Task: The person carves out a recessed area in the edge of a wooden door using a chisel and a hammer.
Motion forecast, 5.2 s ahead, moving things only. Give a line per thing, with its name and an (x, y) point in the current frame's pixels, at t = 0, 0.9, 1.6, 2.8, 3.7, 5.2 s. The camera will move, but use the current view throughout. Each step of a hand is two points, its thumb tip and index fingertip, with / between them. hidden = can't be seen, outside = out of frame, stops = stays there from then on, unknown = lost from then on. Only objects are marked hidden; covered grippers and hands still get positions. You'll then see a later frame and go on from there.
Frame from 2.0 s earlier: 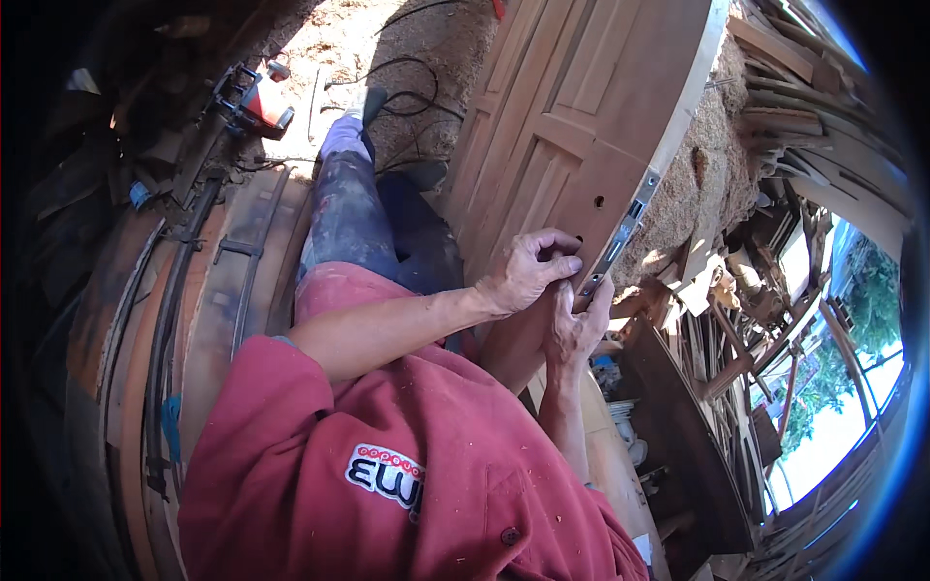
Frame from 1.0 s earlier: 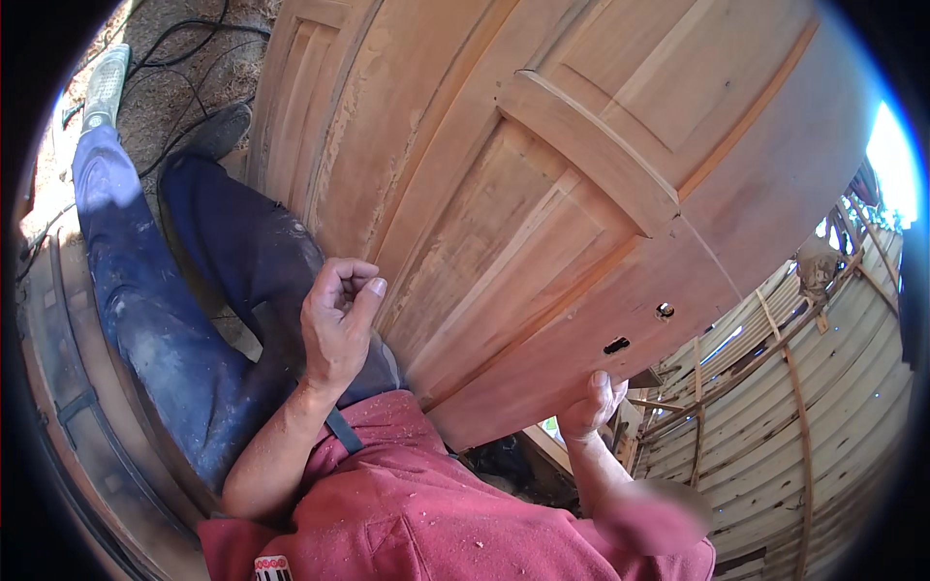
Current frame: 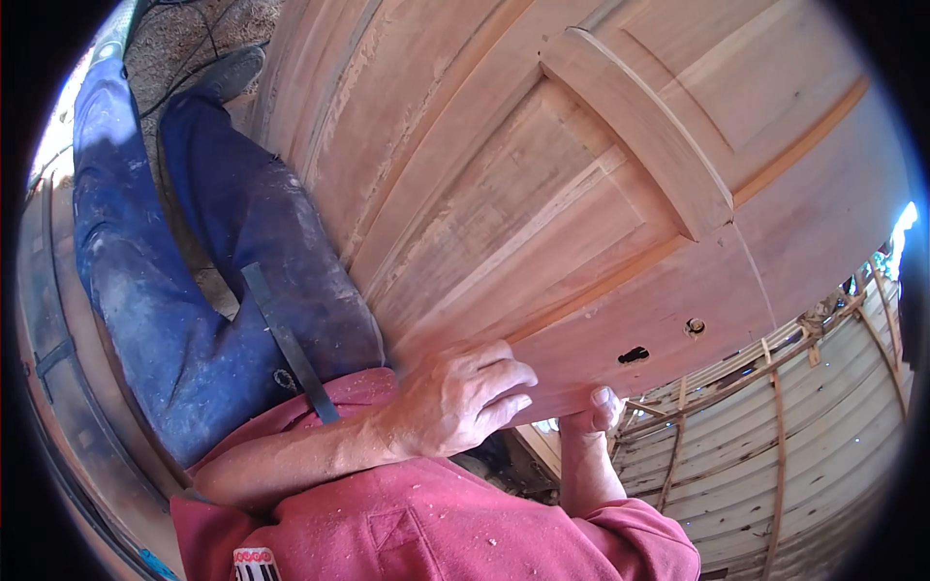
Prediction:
metal mortise lock: hidden (732, 450) hidden (766, 529) (717, 561) (717, 561)
left hand: (525, 403)/(526, 382) (555, 503)/(487, 425) unknown
right hand: (591, 398)/(608, 337) (482, 510)/(519, 423) (438, 494)/(419, 469) (477, 555)/(491, 507) (564, 370)/(542, 352) (617, 503)/(642, 479)

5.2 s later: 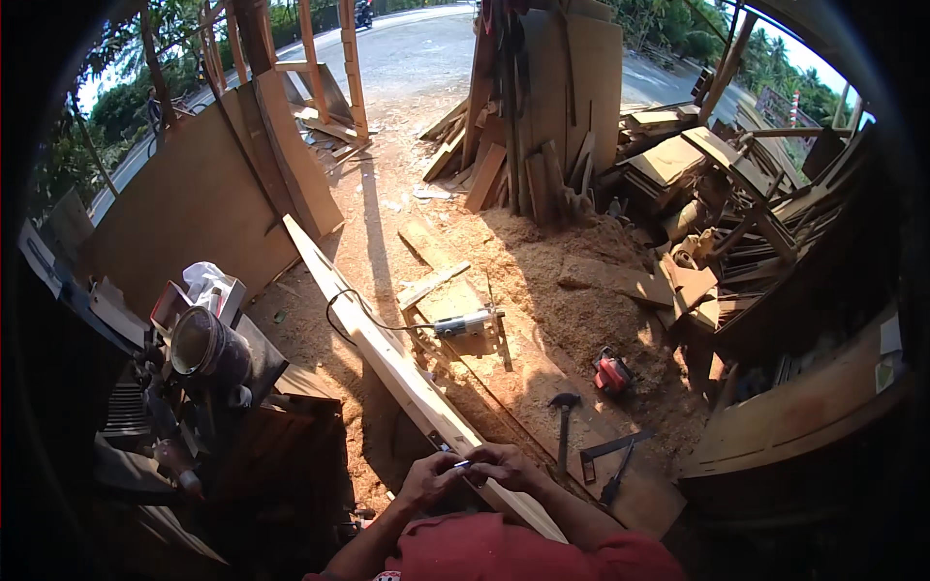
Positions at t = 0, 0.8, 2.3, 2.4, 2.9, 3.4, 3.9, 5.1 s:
metal lock cylinder: (462, 463) (487, 463) (465, 481) (464, 483) (461, 482) (465, 481) (461, 482) (479, 512)
metal mortise lock: (446, 450) (461, 459) (450, 469) (448, 470) (444, 467) (443, 469) (445, 466) hidden
left hand: (460, 469)/(456, 461) (459, 463)/(465, 466) (436, 483)/(447, 482) (436, 485)/(445, 485) (435, 488)/(446, 488) (436, 493)/(447, 495) (435, 486)/(446, 488) (400, 516)/(411, 532)
right hand: (474, 468)/(468, 459) (488, 462)/(482, 456) (468, 482)/(462, 481) (469, 484)/(463, 483) (468, 488)/(466, 485) (466, 487)/(463, 482) (467, 489)/(463, 483) (479, 516)/(478, 505)

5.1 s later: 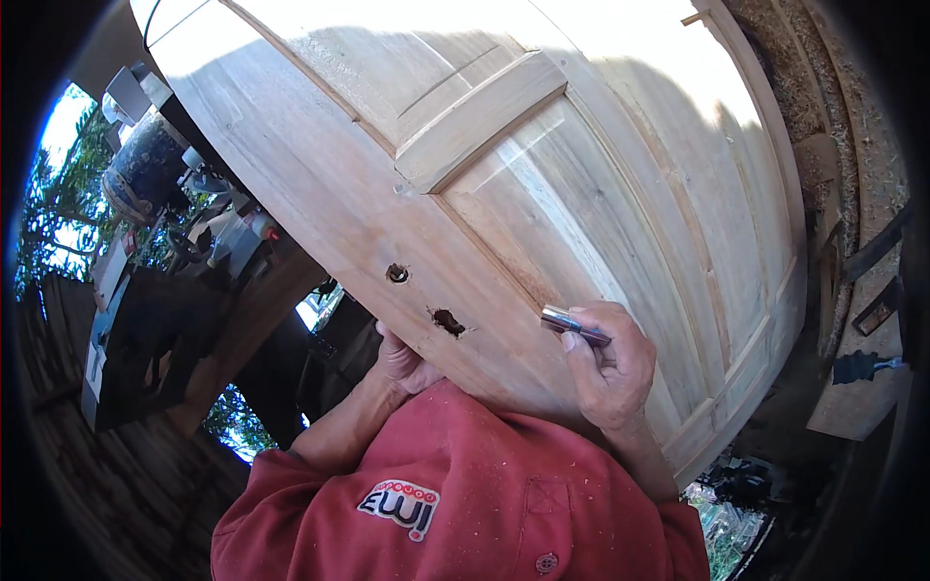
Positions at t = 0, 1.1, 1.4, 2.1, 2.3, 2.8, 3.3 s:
metal lock cylinder: (575, 327) (487, 347) (525, 326) hidden hidden hidden hidden
chisel with black wrapped handle: (872, 365) (872, 365) (872, 365) (872, 365) (872, 365) (872, 375) (638, 348)
left hand: (375, 328)/(455, 287) (371, 349)/(449, 309) (374, 341)/(445, 313) (405, 352)/(455, 297) (411, 361)/(461, 302) (406, 369)/(465, 302) (555, 498)/(583, 496)
right hand: (568, 336)/(577, 314) (496, 357)/(491, 334) (551, 334)/(553, 313) unknown

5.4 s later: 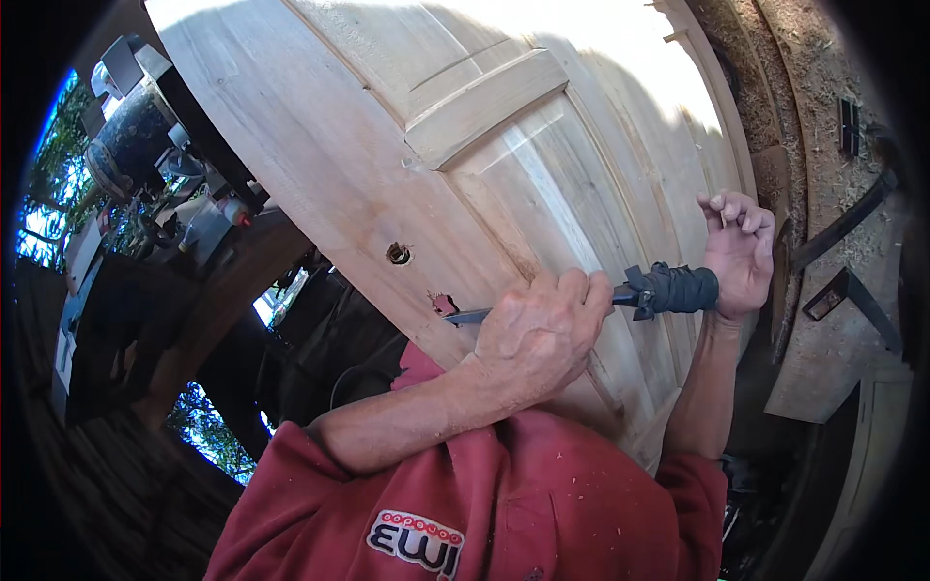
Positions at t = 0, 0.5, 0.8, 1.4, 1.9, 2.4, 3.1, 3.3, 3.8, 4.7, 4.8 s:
chisel with black wrapped handle: (610, 298) (605, 300) (600, 320) (596, 318) (577, 347) (608, 298) (611, 280) (629, 264) (615, 218) (594, 173) (606, 196)
left hand: (596, 315)/(588, 297) (589, 317)/(586, 296) (579, 337)/(581, 314) (583, 337)/(584, 300) (567, 361)/(570, 334) (611, 315)/(606, 298) (619, 297)/(599, 286) (621, 285)/(596, 276) (613, 243)/(581, 239) (599, 211)/(564, 210) (617, 228)/(583, 225)
right hand: (777, 254)/(746, 226) (792, 263)/(773, 251) (750, 299)/(731, 281) (649, 342)/(654, 301) (620, 379)/(635, 348) (676, 312)/(684, 283) (675, 282)/(683, 274) (851, 225)/(813, 157) (841, 110)/(801, 89) (787, 3)/(744, 1) (770, 8)/(716, 2)

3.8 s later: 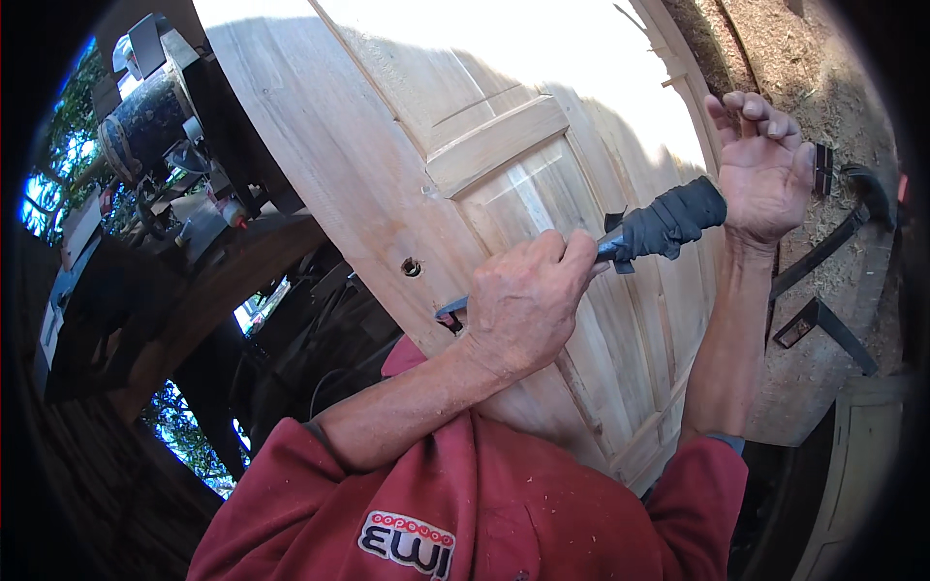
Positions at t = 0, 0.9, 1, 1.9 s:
chisel with black wrapped handle: (603, 250) (584, 211) (593, 232) (393, 403)
left hand: (600, 271)/(572, 267) (591, 243)/(560, 240) (605, 258)/(575, 254) (401, 438)/(387, 410)
right hand: (816, 162)/(781, 144) (777, 70)/(738, 69) (761, 74)/(713, 68) (471, 329)/(464, 310)

